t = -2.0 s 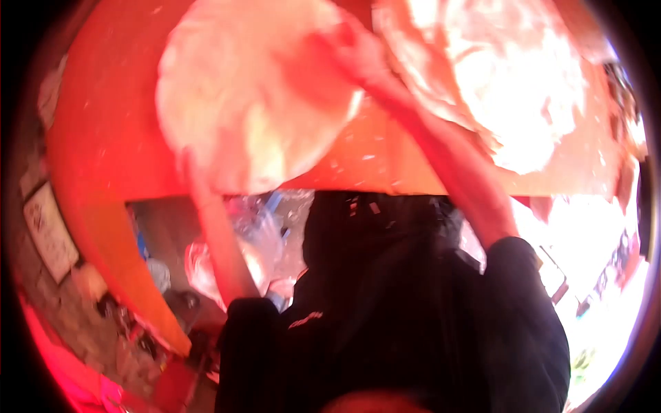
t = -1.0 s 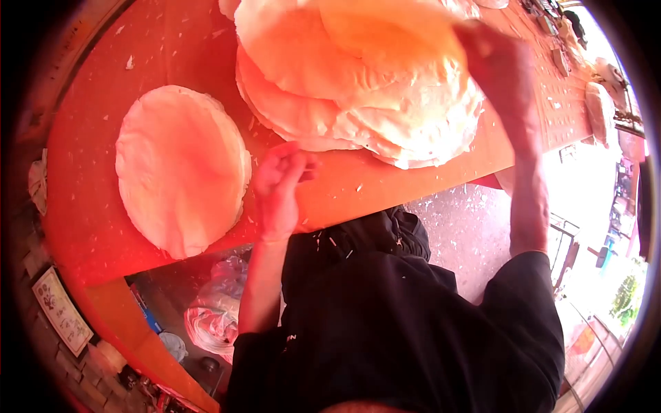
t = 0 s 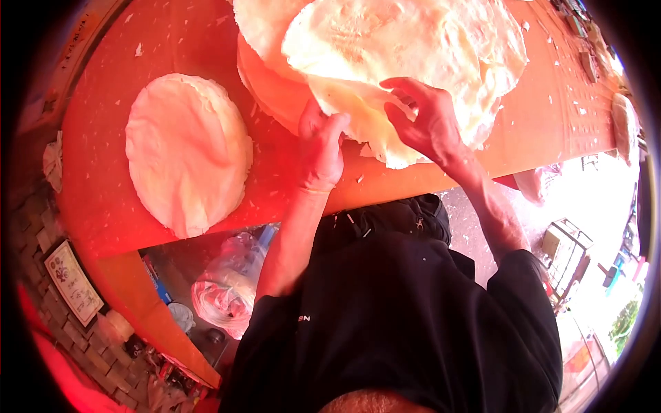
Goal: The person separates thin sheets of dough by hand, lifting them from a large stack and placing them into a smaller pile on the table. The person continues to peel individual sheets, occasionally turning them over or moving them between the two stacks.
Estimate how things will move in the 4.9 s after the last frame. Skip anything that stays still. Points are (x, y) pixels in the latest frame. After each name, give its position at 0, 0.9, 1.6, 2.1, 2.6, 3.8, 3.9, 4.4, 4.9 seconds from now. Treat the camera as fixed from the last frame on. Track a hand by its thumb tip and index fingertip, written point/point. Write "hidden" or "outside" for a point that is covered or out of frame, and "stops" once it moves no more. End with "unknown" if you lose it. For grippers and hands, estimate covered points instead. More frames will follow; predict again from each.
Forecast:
bunch of thin round dough sheets: (377, 57) (382, 63) (381, 36) (398, 10) (402, 16) (405, 20) (402, 19) stops
left hand: (344, 114)/(342, 92) (297, 116)/(321, 102) (291, 68)/(323, 59) (365, 60)/(369, 56) (390, 51)/(389, 58) (381, 57)/(384, 55) (380, 59)/(382, 57) (393, 48)/(387, 47) (415, 52)/(410, 48)
right hand: (383, 107)/(383, 94) (375, 135)/(373, 132) (428, 79)/(424, 69) (445, 21)/(444, 25) (469, 15)/(466, 11) (487, 2)/outside (466, 26)/(455, 14) (489, 3)/outside (439, 45)/(428, 30)

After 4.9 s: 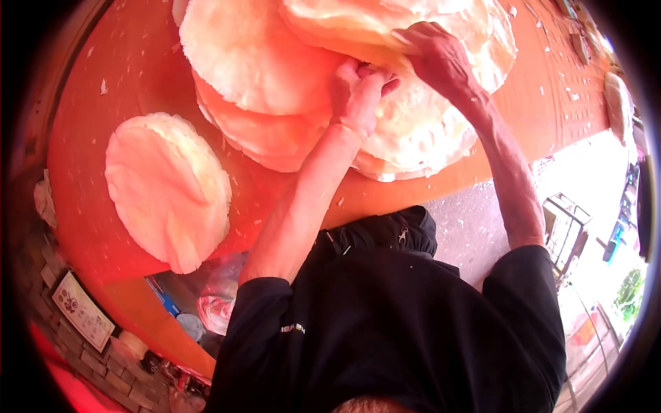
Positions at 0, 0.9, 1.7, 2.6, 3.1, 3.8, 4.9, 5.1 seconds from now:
bunch of thin round dough sheets: (367, 23) (365, 15) (366, 17) (356, 19) (362, 40) (336, 75) (333, 98) (339, 91)
left hand: (386, 64)/(381, 58) (380, 44)/(378, 35) (382, 47)/(376, 31) (359, 39)/(364, 33) (390, 86)/(402, 77) (331, 162)/(338, 150) (319, 179)/(318, 174) (320, 177)/(321, 176)
right hand: (415, 50)/(402, 33) (412, 49)/(411, 37) (393, 53)/(395, 29) (377, 51)/(381, 24) (404, 83)/(405, 55) (411, 94)/(405, 97) (354, 126)/(356, 88) (321, 62)/(336, 28)

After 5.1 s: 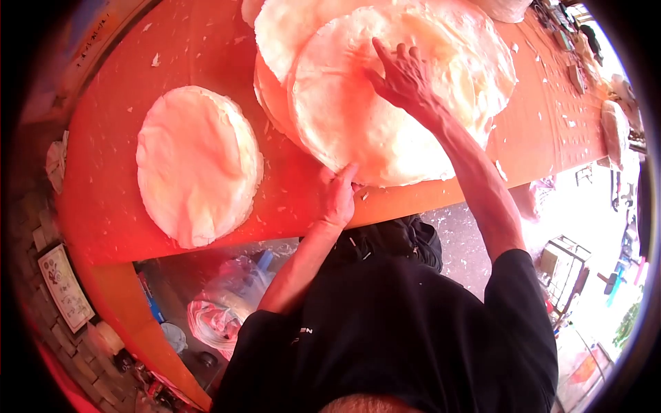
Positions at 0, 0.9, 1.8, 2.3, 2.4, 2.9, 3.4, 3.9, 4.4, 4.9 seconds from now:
bunch of thin round dough sheets: (377, 95) (330, 84) (289, 100) (192, 175) (191, 180) (192, 170) (194, 163) stops
bunch of thin round dough sheets: hidden hidden hidden (307, 50) (307, 50) (307, 50) (307, 50) (341, 53) (357, 62) (391, 68)
left hand: (353, 164)/(354, 163) (254, 150)/(263, 134) (197, 150)/(193, 136) (166, 231)/(163, 227) (162, 234)/(161, 230) (154, 232)/(162, 214) (155, 242)/(163, 225) (247, 230)/(263, 224) (313, 119)/(343, 110) (345, 91)/(366, 85)
right hand: (368, 68)/(381, 46) (466, 27)/(445, 16) outside (218, 151)/(223, 145) (214, 147)/(227, 130) (206, 120)/(221, 97) (237, 98)/(257, 74) (417, 44)/(419, 53) (489, 25)/(476, 20) (395, 134)/(398, 101)

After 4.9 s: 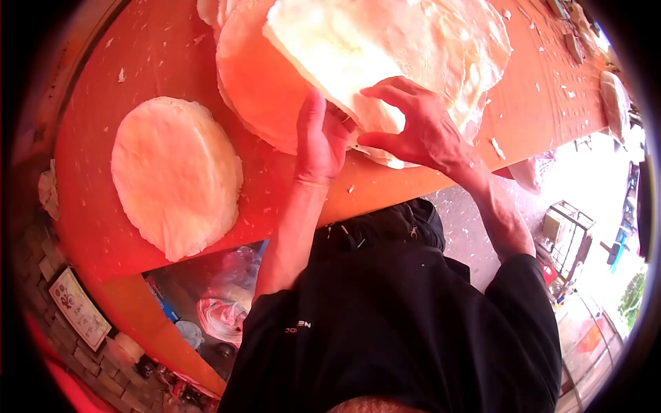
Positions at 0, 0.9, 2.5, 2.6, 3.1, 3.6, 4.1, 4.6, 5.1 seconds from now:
bunch of thin round dough sheets: (362, 52) (378, 56) (381, 75) (387, 70) (383, 68) (384, 72) (354, 77) (329, 83) (312, 77)
left hand: (308, 88)/(335, 74) (319, 105)/(333, 99) (366, 126)/(366, 118) (361, 130)/(357, 122) (369, 136)/(361, 131) (385, 133)/(387, 125) (368, 137)/(371, 132) (289, 151)/(289, 144) (280, 138)/(286, 136)
right hand: (372, 130)/(372, 91) (454, 41)/(450, 39) (474, 64)/(482, 55) (483, 69)/(479, 57) (437, 104)/(425, 97) (422, 112)/(415, 101) (445, 95)/(438, 82) (383, 99)/(375, 98) (326, 111)/(322, 107)

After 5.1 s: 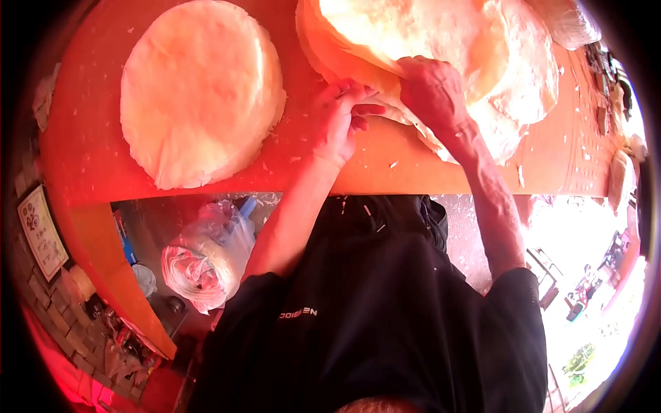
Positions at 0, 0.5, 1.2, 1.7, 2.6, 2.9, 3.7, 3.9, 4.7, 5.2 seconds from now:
bunch of thin round dough sheets: (408, 43) (397, 42) (404, 41) (399, 36) (397, 43) (399, 47) (388, 50) (390, 49) (170, 93) (165, 108)
left hand: (357, 84)/(362, 85) (343, 72)/(354, 78) (346, 84)/(350, 81) (359, 73)/(370, 73) (373, 91)/(367, 85) (348, 78)/(353, 68) (303, 62)/(298, 52) (305, 59)/(298, 51) (104, 147)/(107, 129) (186, 169)/(180, 160)
right hand: (413, 79)/(408, 74) (389, 85)/(389, 64) (432, 77)/(426, 77) (388, 73)/(388, 64) (392, 128)/(386, 113) (439, 129)/(437, 92) (480, 45)/(476, 50) (476, 46)/(474, 43) unknown

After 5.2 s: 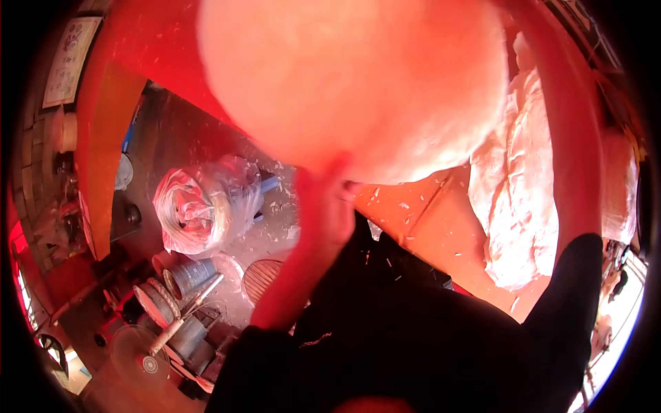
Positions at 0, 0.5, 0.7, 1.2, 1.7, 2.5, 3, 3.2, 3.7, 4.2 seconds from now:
bunch of thin round dough sheets: (351, 72) (363, 94) (364, 97) (386, 84) stops
bunch of thin round dough sheets: hidden hidden hidden (550, 172) (543, 170) (575, 231) (577, 226) (569, 223) (578, 248) (560, 229)
left hand: (358, 158)/(350, 142) (254, 157)/(270, 149) (237, 97)/(262, 84) (233, 114)/(256, 102) (373, 209)/(383, 212) (540, 213)/(546, 215) (550, 229)/(549, 223) (537, 220)/(539, 214) (524, 222)/(522, 214) (524, 222)/(524, 226)
right hand: outside (463, 9)/outside (473, 60)/(463, 55) (533, 132)/(535, 124) (563, 231)/(559, 232) (563, 260)/(570, 256) (546, 254)/(551, 238) (543, 243)/(550, 227) (616, 284)/(616, 280) (524, 246)/(530, 239)

